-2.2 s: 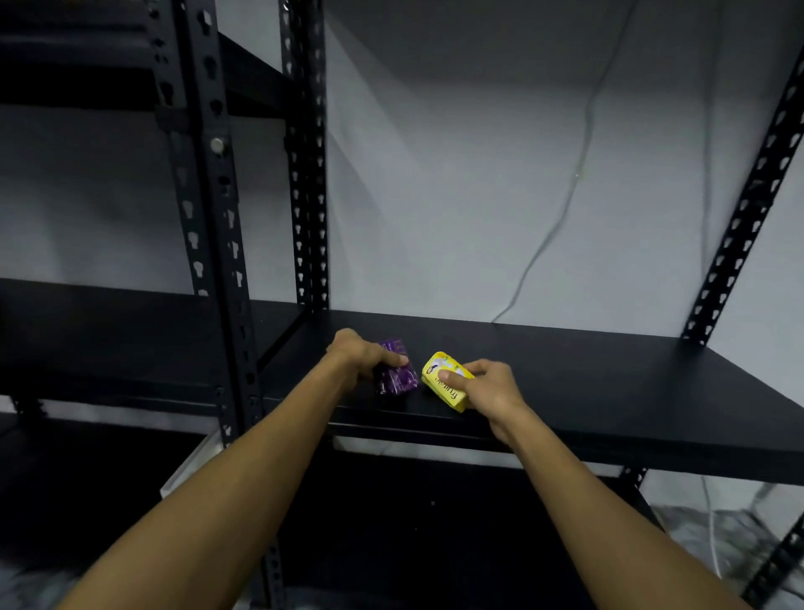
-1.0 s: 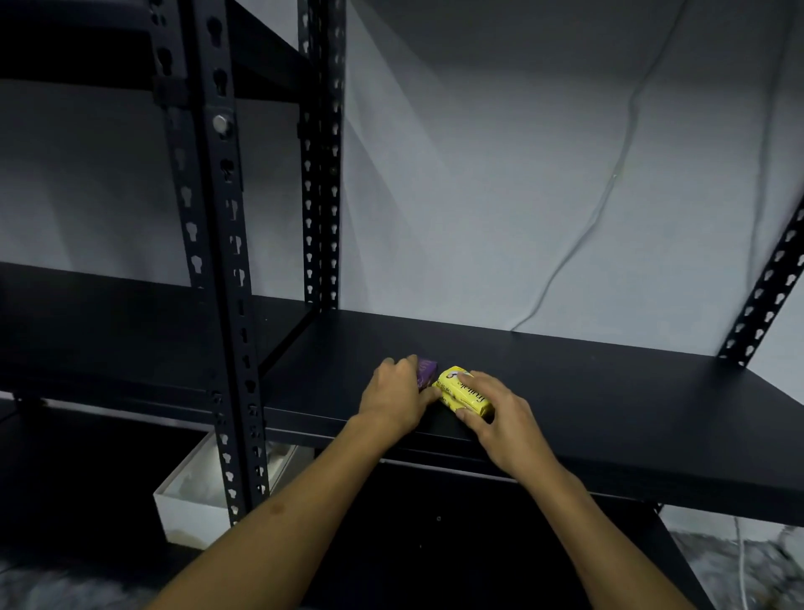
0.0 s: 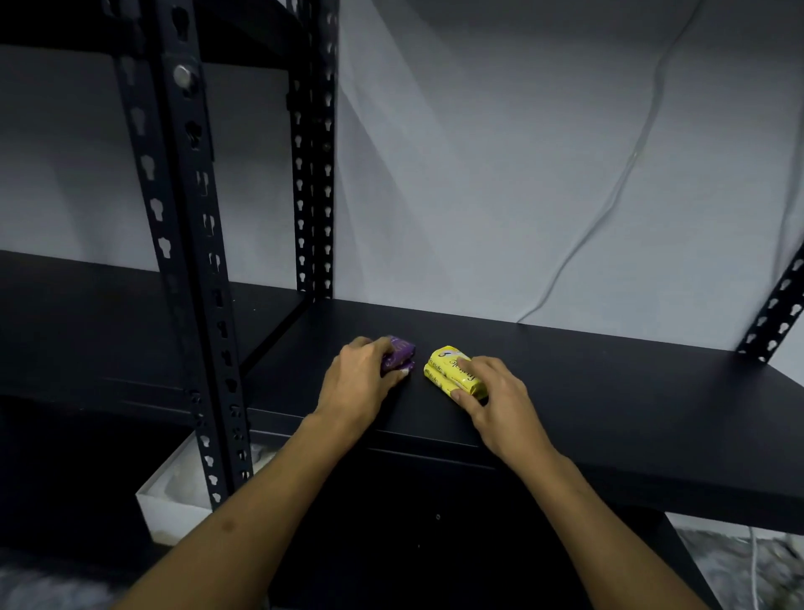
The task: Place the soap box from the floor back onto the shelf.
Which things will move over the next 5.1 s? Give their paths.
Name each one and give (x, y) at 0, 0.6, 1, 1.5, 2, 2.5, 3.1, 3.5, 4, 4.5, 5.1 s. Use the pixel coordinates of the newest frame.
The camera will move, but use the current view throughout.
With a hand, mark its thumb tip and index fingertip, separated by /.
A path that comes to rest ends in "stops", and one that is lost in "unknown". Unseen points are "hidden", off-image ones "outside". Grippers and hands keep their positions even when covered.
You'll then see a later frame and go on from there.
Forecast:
purple soap packs: (396, 355) (360, 302) (365, 297) (357, 298) stops
yellow soap packs: (452, 374) (406, 312) (400, 306) stops
left hand: (407, 367)/(388, 344) (368, 311)/(355, 297) (369, 306)/(360, 290) (365, 350)/(331, 328) (453, 485)/(420, 424) outside outside outside outside outside outside
right hand: (455, 394)/(459, 365) (408, 325)/(410, 304) (401, 318)/(404, 294) (421, 355)/(438, 342) (488, 477)/(494, 435) outside outside outside outside outside outside

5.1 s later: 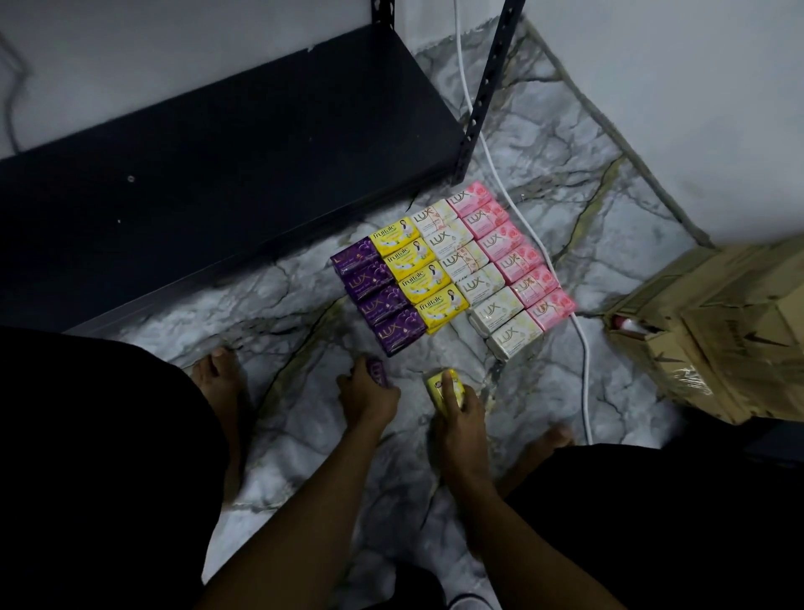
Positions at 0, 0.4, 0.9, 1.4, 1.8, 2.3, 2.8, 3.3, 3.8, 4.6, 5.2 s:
purple soap packs: (374, 372) (365, 360) (353, 377) (89, 275) hidden hidden hidden hidden hidden hidden hidden
yellow soap packs: (446, 391) (435, 380) (405, 387) (166, 230) hidden outside outside outside outside stops
left hand: (394, 390)/(370, 361) (384, 376)/(361, 352) (369, 397)/(353, 388) (138, 288)/(105, 280) unknown
right hand: (446, 430)/(450, 376) (436, 422)/(436, 369) (399, 408)/(413, 360) (134, 286)/(148, 176) unknown

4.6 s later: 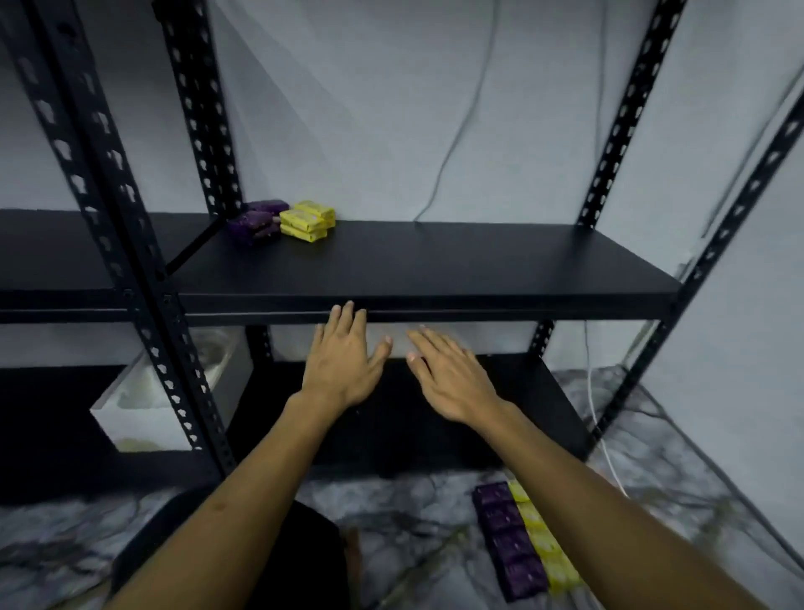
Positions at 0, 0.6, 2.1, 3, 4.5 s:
purple soap packs: (523, 577) (523, 577) outside outside (267, 264)
yellow soap packs: (562, 572) (562, 572) outside outside (329, 266)
left hand: (388, 338)/(360, 306) (533, 573)/(519, 563) outside outside/(482, 584) (280, 277)/(258, 246)
right hand: (412, 354)/(411, 327) (571, 593)/(575, 591) outside outside/(547, 599) (326, 280)/(341, 246)

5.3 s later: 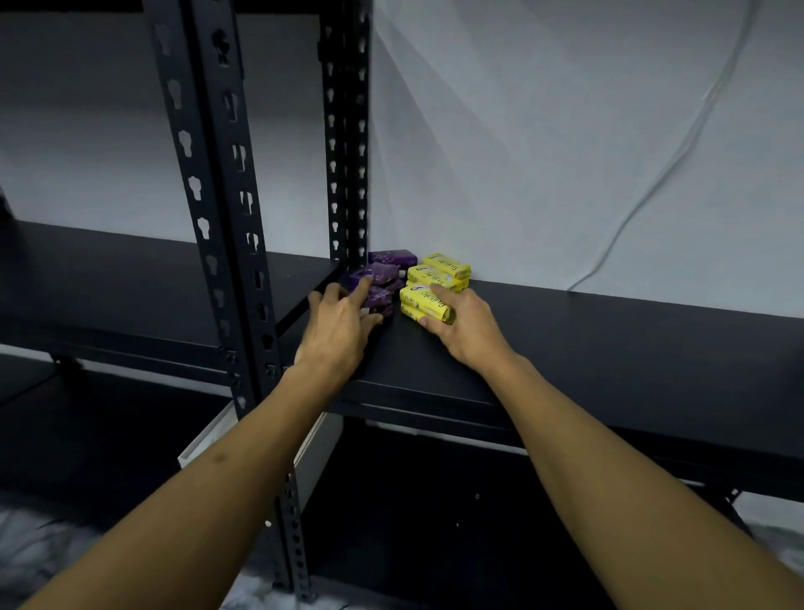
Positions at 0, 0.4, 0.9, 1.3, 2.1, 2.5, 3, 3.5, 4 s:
purple soap packs: (377, 299) (358, 300) stops
left hand: (374, 311)/(360, 274) (387, 313)/(349, 259) (542, 417)/(501, 372) outside/(675, 609) outside outside outside outside outside
right hand: (422, 320)/(434, 285) (440, 331)/(479, 289) (586, 460)/(584, 397) outside outside outside outside outside outside

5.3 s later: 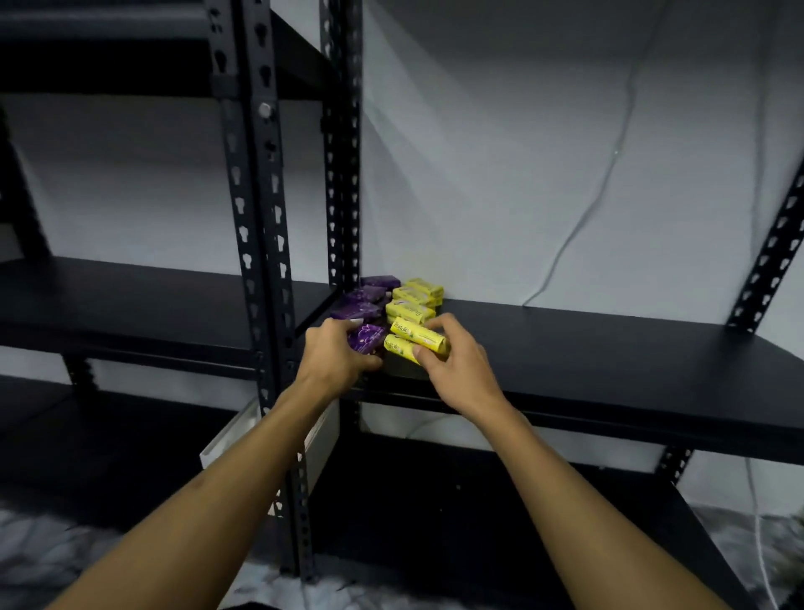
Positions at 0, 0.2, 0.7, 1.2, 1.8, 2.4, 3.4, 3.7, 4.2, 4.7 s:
left hand: (384, 363)/(361, 328) (383, 361)/(359, 323) (380, 347)/(360, 317) (425, 357)/(408, 322) outside/(636, 549) outside outside outside outside outside
right hand: (418, 348)/(425, 332) (410, 363)/(415, 339) (403, 343)/(407, 319) (469, 383)/(477, 359) outside outside outside outside outside outside

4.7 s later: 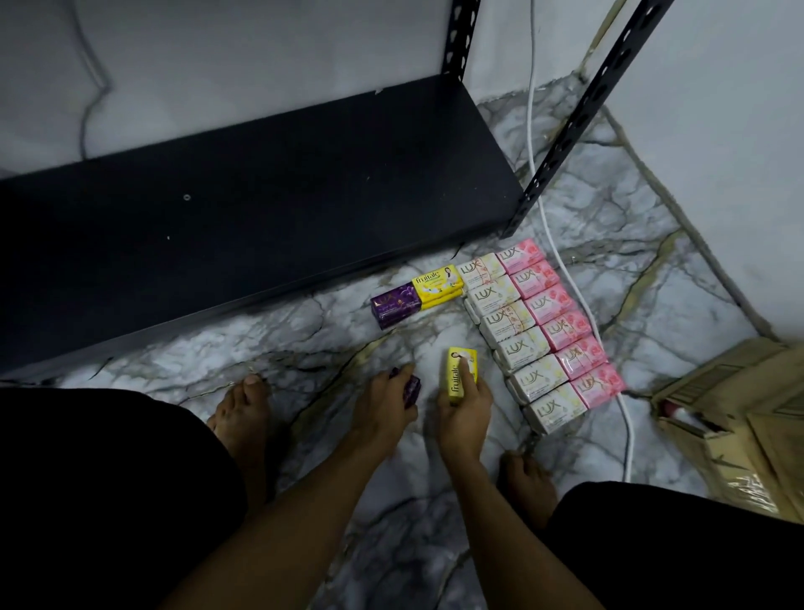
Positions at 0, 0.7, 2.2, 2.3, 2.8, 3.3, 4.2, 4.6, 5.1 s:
purple soap packs: (407, 389) (125, 218) outside outside outside outside outside outside hidden
yellow soap packs: (461, 372) (296, 214) outside outside outside outside outside outside hidden
left hand: (416, 408)/(406, 362) (209, 252)/(117, 215) outside outside outside outside (298, 241)/(228, 148) (397, 352)/(381, 314) (421, 304)/(392, 272)
right hand: (442, 392)/(460, 362) (268, 274)/(294, 177) outside outside outside outside (365, 151)/(374, 82) (455, 324)/(470, 324) (422, 274)/(428, 304)

